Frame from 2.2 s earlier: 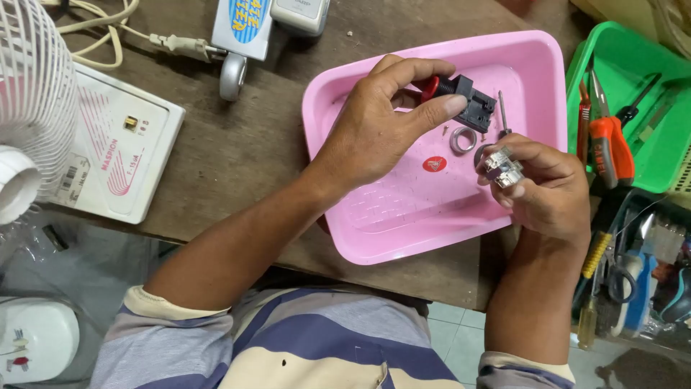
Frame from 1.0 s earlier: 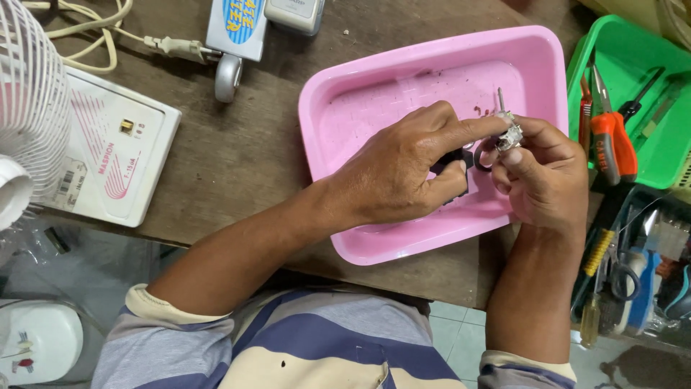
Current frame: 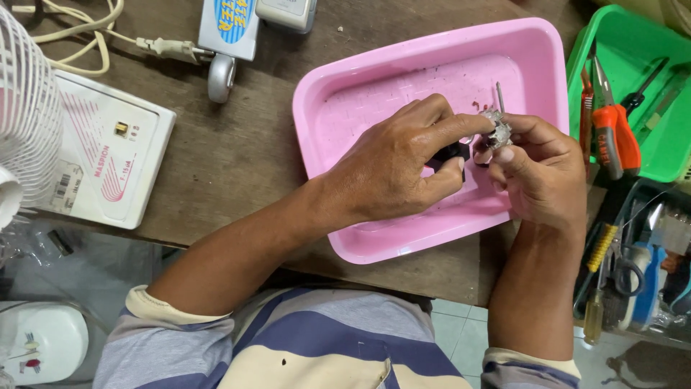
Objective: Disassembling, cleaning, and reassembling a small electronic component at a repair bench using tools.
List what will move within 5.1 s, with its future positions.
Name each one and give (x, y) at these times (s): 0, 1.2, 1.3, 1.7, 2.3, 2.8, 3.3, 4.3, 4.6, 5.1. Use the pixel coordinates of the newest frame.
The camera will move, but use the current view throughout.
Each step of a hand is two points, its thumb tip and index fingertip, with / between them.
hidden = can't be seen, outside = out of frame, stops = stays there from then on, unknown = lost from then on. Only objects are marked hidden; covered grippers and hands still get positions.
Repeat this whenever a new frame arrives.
black push-button switch body with red cap: (450, 156) (437, 110) (443, 109) (447, 103) (448, 107) (445, 106) (441, 103) (438, 107) stops
clear switch contact block with metal terminals: (497, 131) (497, 113) (497, 113) (493, 121) (484, 124) (468, 128) (460, 128) (458, 131) stops
left hand: (451, 164)/(489, 123) (435, 107)/(425, 75) (442, 105)/(418, 80) (441, 98)/(419, 87) (443, 103)/(424, 101) (446, 108)/(427, 107) (447, 113)/(427, 111) (447, 120)/(429, 90) (449, 122)/(431, 93) (452, 115)/(452, 96)
right hand: (497, 150)/(493, 124) (488, 130)/(509, 101) (485, 129)/(510, 102) (483, 135)/(511, 110) (469, 137)/(499, 112) (454, 143)/(487, 116) (449, 141)/(480, 115) (444, 142)/(474, 117) (444, 144)/(472, 118) (437, 154)/(466, 116)

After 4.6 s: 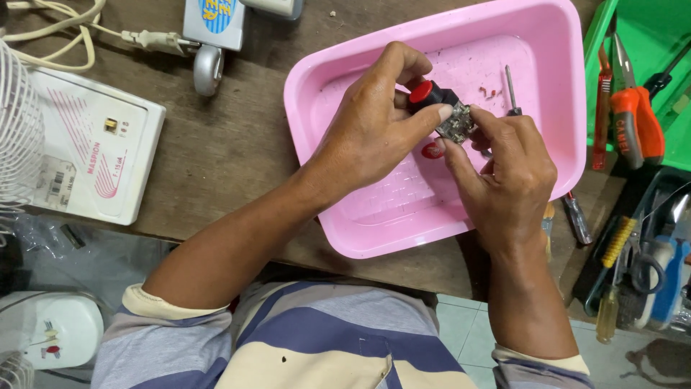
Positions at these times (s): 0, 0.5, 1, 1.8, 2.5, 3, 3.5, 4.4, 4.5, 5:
black push-button switch body with red cap: (434, 97) (431, 100) (425, 112) (433, 110) (448, 107) (448, 106) (452, 108) (461, 107) (463, 109) (468, 140)
clear switch contact block with metal terminals: (457, 123) (455, 126) (454, 131) (458, 134) (466, 132) (468, 129) (472, 132) (491, 130) (497, 132) (488, 153)
left hand: (446, 112)/(427, 81) (448, 105)/(450, 84) (454, 105)/(435, 117) (453, 139)/(460, 101) (456, 122)/(466, 102) (459, 119)/(468, 104) (463, 125)/(473, 107) (480, 136)/(484, 96) (484, 145)/(490, 97) (478, 175)/(507, 127)
right hand: (443, 135)/(473, 107) (435, 146)/(466, 105) (454, 149)/(461, 119) (446, 172)/(468, 118) (462, 152)/(494, 127) (473, 147)/(496, 125) (483, 145)/(500, 131) (516, 165)/(532, 125) (542, 141)/(515, 117) (498, 156)/(479, 133)

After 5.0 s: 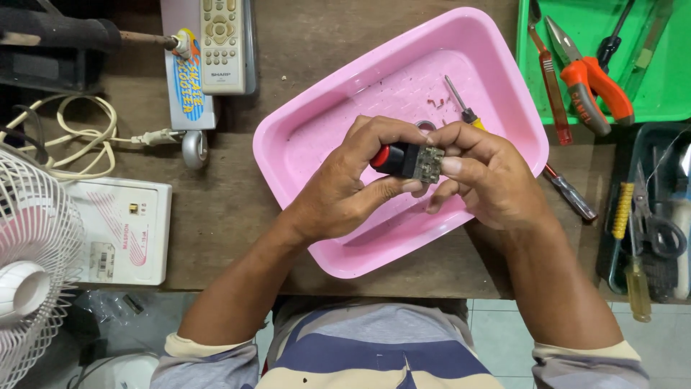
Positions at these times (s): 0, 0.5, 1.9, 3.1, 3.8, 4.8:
black push-button switch body with red cap: (396, 160) (405, 168) (381, 141) (391, 141) (393, 148) (381, 164)
clear switch contact block with metal terminals: (428, 164) (432, 170) (415, 150) (426, 154) (427, 159) (410, 168)
left hand: (415, 186)/(423, 142) (421, 188)/(430, 151) (405, 166)/(403, 127) (414, 173)/(405, 119) (410, 177)/(407, 125) (394, 183)/(402, 150)
right hand: (443, 163)/(427, 146) (434, 170)/(424, 151) (444, 158)/(422, 134) (435, 164)/(444, 138) (437, 173)/(446, 128) (423, 177)/(420, 150)

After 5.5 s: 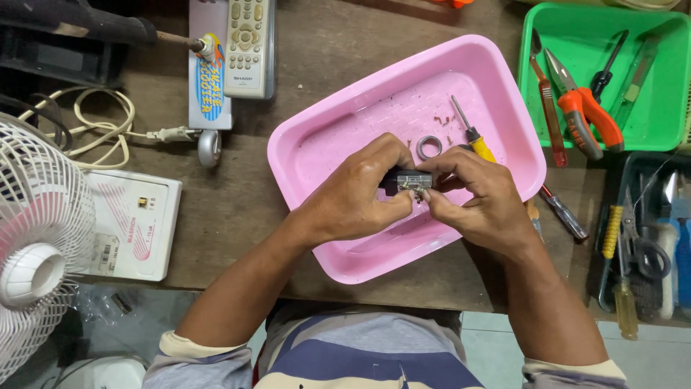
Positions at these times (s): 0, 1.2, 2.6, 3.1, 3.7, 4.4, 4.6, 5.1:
black push-button switch body with red cap: (391, 180) (361, 139) (376, 151) (380, 156) (377, 154) (361, 139) (359, 136) (357, 134)
clear switch contact block with metal terminals: (415, 183) (383, 140) (395, 149) (397, 154) (394, 152) (380, 138) (378, 135) (374, 133)
tiny screw: (449, 140) (449, 140) (418, 161) (414, 161) (409, 156) hidden hidden hidden
left hand: (410, 195)/(409, 173) (375, 149)/(381, 135) (390, 163)/(391, 144) (393, 166)/(392, 146) (391, 165)/(389, 148) (372, 151)/(376, 137) (370, 147)/(375, 136) (369, 145)/(371, 133)
right hand: (424, 192)/(422, 168) (521, 122)/(525, 109) (423, 165)/(423, 161) (419, 162)/(421, 163) (414, 155)/(415, 151) (485, 157)/(495, 148) (488, 157)/(493, 149) (489, 157)/(501, 142)

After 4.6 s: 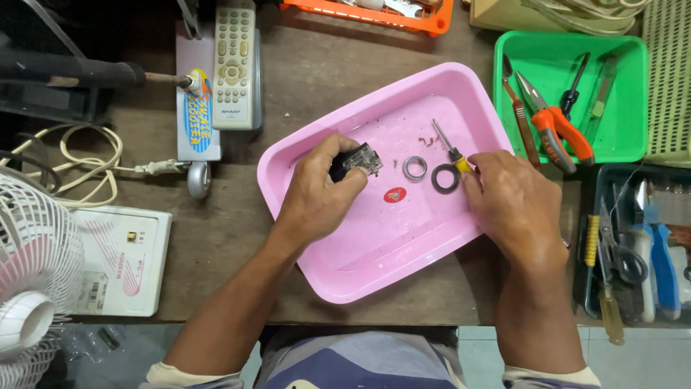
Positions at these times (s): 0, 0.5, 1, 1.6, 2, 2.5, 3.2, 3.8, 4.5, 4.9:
black push-button switch body with red cap: (345, 163) (344, 161) (333, 154) (329, 156) (328, 155) (329, 157) (323, 152) (321, 153) (313, 153) (303, 154)
clear switch contact block with metal terminals: (364, 161) (360, 159) (349, 153) (345, 152) (344, 152) (345, 153) (337, 150) (334, 151) (327, 151) (318, 152)
yellow-handled screwdriver: (460, 162) (464, 165) (394, 201) (340, 214) (345, 210) (344, 210) (341, 206) (348, 204) (358, 188) (364, 188)
left hand: (356, 173)/(362, 162) (355, 171)/(358, 159) (346, 166)/(345, 154) (346, 166)/(342, 152) (345, 165)/(343, 154) (346, 167)/(344, 153) (337, 164)/(334, 145) (333, 163)/(330, 143) (330, 160)/(320, 142) (321, 161)/(310, 139)
right hand: (470, 175)/(475, 167) (471, 176)/(481, 161) (446, 197)/(440, 165) (422, 205)/(414, 181) (420, 204)/(409, 176) (417, 204)/(407, 176) (395, 197)/(404, 184) (389, 196)/(400, 172) (385, 193)/(387, 164) (377, 195)/(378, 161)

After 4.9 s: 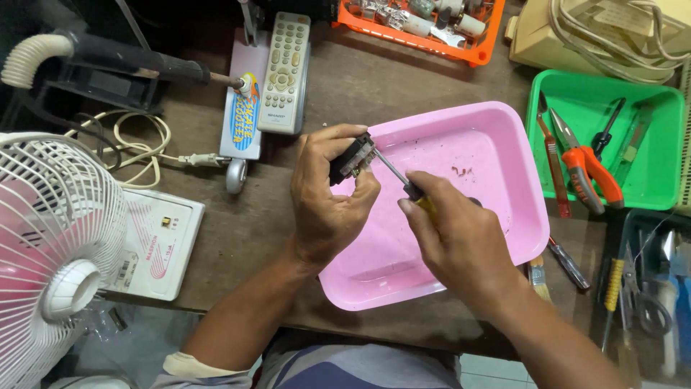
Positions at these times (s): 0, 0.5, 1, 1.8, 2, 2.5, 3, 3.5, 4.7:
black push-button switch body with red cap: (345, 161) (346, 164) (347, 169) (360, 167) (381, 183) (392, 189) (389, 179) (374, 159) (404, 200)
clear switch contact block with metal terminals: (360, 161) (359, 166) (360, 172) (376, 167) (401, 181) (419, 181) (416, 179) (398, 152) (433, 211)
yellow-handled screwdriver: (419, 197) (419, 206) (424, 209) (447, 205) (455, 189) (467, 168) (468, 164) (493, 167) (506, 185)
tiny screw: (424, 186) (424, 186) (424, 186) (424, 186) (424, 186) (424, 186) (424, 186) (424, 186) (460, 190)
left hand: (360, 169)/(355, 148) (360, 172)/(353, 154) (357, 176)/(352, 160) (377, 178)/(373, 154) (398, 194)/(402, 174) (423, 215)/(412, 171) (408, 190)/(415, 170) (388, 163)/(390, 143) (417, 227)/(431, 191)
right hand: (407, 208)/(412, 176) (406, 220)/(408, 198) (430, 203)/(403, 204) (424, 217)/(420, 181) (429, 193)/(432, 177) (439, 180)/(443, 156) (435, 178)/(446, 150) (487, 176)/(494, 170) (460, 189)/(469, 188)

